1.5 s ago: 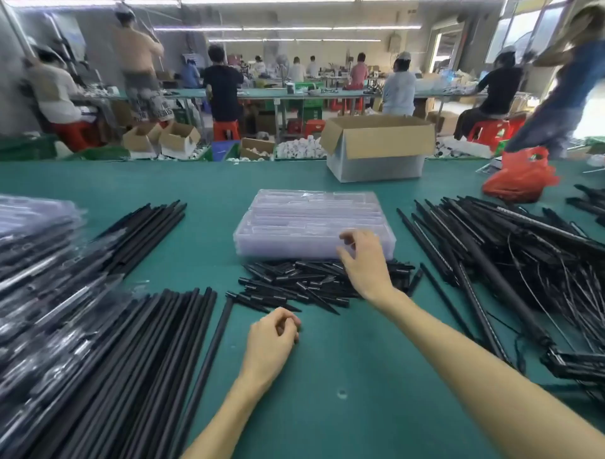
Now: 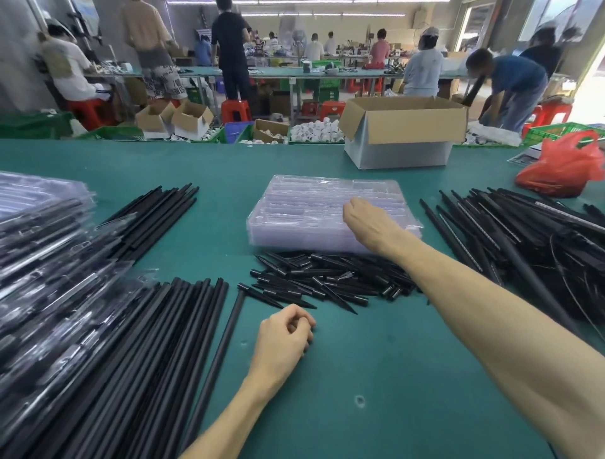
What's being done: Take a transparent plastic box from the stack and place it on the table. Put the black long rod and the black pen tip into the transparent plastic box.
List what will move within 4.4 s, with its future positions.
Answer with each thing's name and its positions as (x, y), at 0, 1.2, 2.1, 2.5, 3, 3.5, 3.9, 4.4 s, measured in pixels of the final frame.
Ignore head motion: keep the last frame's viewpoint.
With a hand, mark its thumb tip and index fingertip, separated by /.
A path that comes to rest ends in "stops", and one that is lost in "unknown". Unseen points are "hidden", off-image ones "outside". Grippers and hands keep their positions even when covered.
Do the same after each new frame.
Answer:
transparent plastic box: (331, 199) (333, 180) (343, 252) (365, 397) (385, 442) outside stops
left hand: (300, 323)/(314, 329) (300, 323)/(313, 330) (292, 318)/(306, 322) (224, 293)/(274, 291) (282, 352)/(284, 317) (352, 449)/(338, 383) (341, 434)/(335, 383) (208, 356)/(195, 353)
right hand: (364, 215)/(350, 213) (363, 170)/(359, 173) (380, 269)/(358, 254) outside/(402, 437) outside outside outside outside

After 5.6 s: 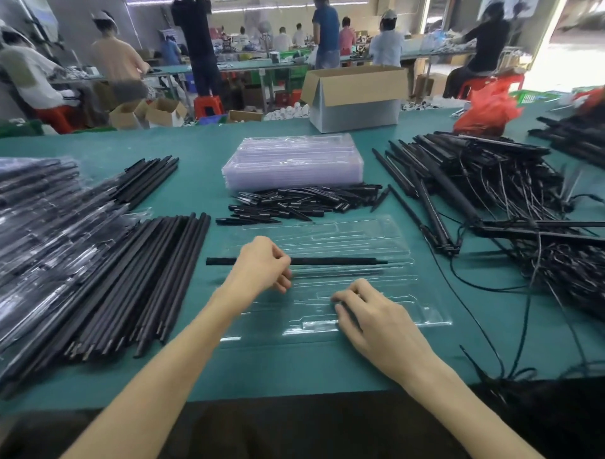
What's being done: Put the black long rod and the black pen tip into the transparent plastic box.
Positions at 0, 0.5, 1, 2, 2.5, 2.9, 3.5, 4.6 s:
long black rod: (297, 261) (314, 271) stops
black light strip with wire: (546, 233) (546, 233) (546, 233) (546, 233) (601, 228) (500, 176) (391, 235) (509, 238)
left hand: (280, 261)/(286, 271) (307, 266)/(304, 267) (301, 270)/(302, 272) (304, 274)/(308, 272) (303, 273)/(307, 272) (305, 273)/(308, 272) (314, 235)/(325, 256) (281, 219)/(294, 213)
right hand: (338, 307)/(335, 302) (340, 303)/(338, 300) (343, 300)/(341, 300) (451, 185)/(436, 176) (507, 219)/(495, 205) (420, 179)/(405, 156) (348, 271)/(330, 245) (499, 314)/(462, 287)

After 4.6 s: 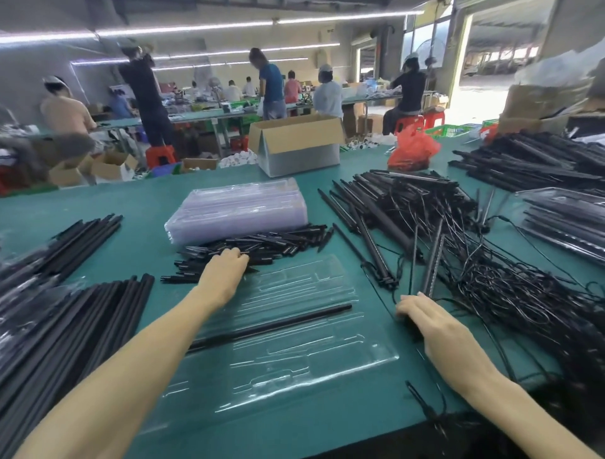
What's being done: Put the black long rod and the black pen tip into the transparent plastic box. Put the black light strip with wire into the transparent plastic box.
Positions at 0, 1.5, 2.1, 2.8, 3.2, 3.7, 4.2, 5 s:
black light strip with wire: (427, 270) (425, 284) (425, 284) (421, 282) (411, 255) (245, 280) (229, 319) (217, 317)
left hand: (227, 272)/(241, 264) (294, 343)/(290, 339) (291, 343)/(295, 342) (290, 343)/(293, 342) (287, 336)/(292, 336) (274, 276)/(285, 301) (250, 303)/(261, 318) (236, 280)/(250, 290)
right hand: (436, 341)/(400, 320) (309, 336)/(307, 327) (392, 266)/(408, 256) (400, 288)/(432, 293) (404, 277)/(415, 265) (262, 330)/(267, 299) (275, 315)/(263, 299) (259, 275)/(248, 298)

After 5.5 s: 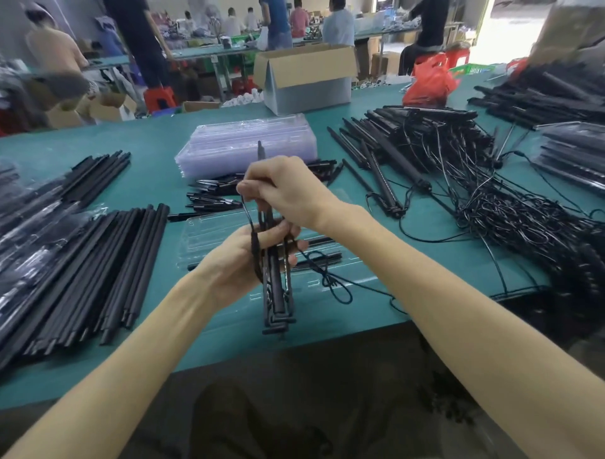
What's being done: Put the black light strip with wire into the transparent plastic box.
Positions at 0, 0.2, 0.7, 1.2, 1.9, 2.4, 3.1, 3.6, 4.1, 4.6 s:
black light strip with wire: (271, 248) (246, 223) (252, 203) (208, 207) (300, 255) (220, 213) (284, 250) (323, 254) (304, 258) (305, 262)
left hand: (293, 226)/(303, 227) (268, 205)/(271, 206) (271, 183)/(270, 183) (227, 183)/(233, 183) (339, 234)/(343, 240) (235, 168)/(238, 169) (323, 217)/(324, 216) (359, 229)/(357, 225) (336, 246)/(334, 238) (337, 258)/(334, 252)
right hand: (245, 185)/(254, 196) (285, 187)/(288, 189) (306, 232)/(297, 261) (254, 165)/(243, 190) (293, 135)/(274, 152) (305, 246)/(299, 264) (298, 141)/(285, 165) (321, 166)/(305, 180) (334, 165)/(333, 184) (378, 110)/(361, 136)

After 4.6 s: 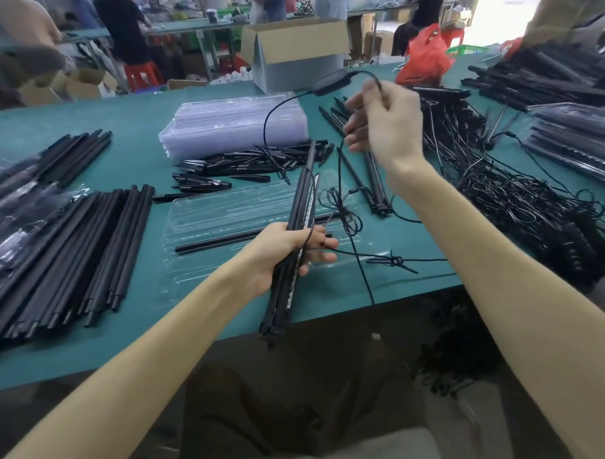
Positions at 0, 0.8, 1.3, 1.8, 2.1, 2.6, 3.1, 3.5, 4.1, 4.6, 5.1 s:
black light strip with wire: (294, 241) (281, 234) (265, 216) (211, 220) (216, 219) (222, 223) (235, 206) (204, 128) (218, 228) (238, 224) (238, 268)
left hand: (327, 237)/(324, 233) (321, 220)/(322, 218) (286, 170)/(293, 166) (218, 187)/(231, 170) (225, 186)/(236, 172) (225, 185)/(234, 182) (246, 171)/(260, 170) (218, 135)/(225, 131) (223, 235)/(228, 212) (258, 233)/(248, 204) (268, 242)/(258, 187)
right hand: (371, 81)/(353, 110) (381, 51)/(359, 47) (296, 67)/(261, 72) (301, 221)/(292, 224) (329, 221)/(327, 207) (426, 196)/(412, 200) (319, 181)/(308, 201) (259, 207)/(251, 217) (278, 218)/(273, 217) (294, 200)/(279, 216) (285, 208)/(277, 219)

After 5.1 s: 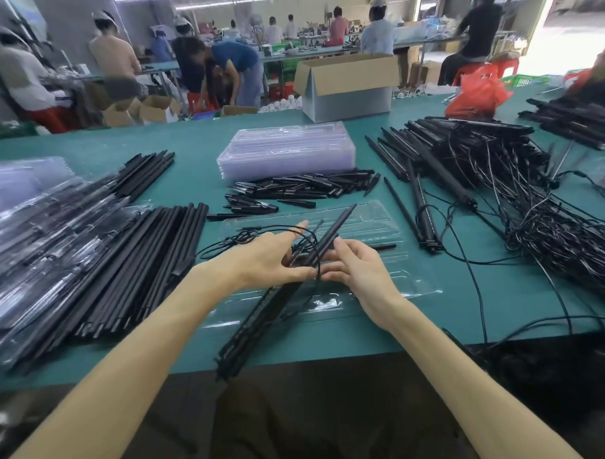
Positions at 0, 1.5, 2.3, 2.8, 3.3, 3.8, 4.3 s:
black light strip with wire: (284, 293) (305, 306) (317, 255) (343, 237) (326, 262) (323, 260) (320, 260)
left hand: (316, 270)/(309, 215) (302, 258)/(307, 239) (266, 199)/(271, 192) (251, 198)/(264, 197) (260, 259)/(265, 260) (281, 271)/(283, 266) (272, 265)/(273, 265)
right hand: (335, 238)/(325, 247) (327, 253)/(324, 246) (366, 226)/(363, 231) (378, 230)/(375, 235) (364, 237)/(357, 239) (366, 237)/(357, 239) (363, 241)/(352, 253)

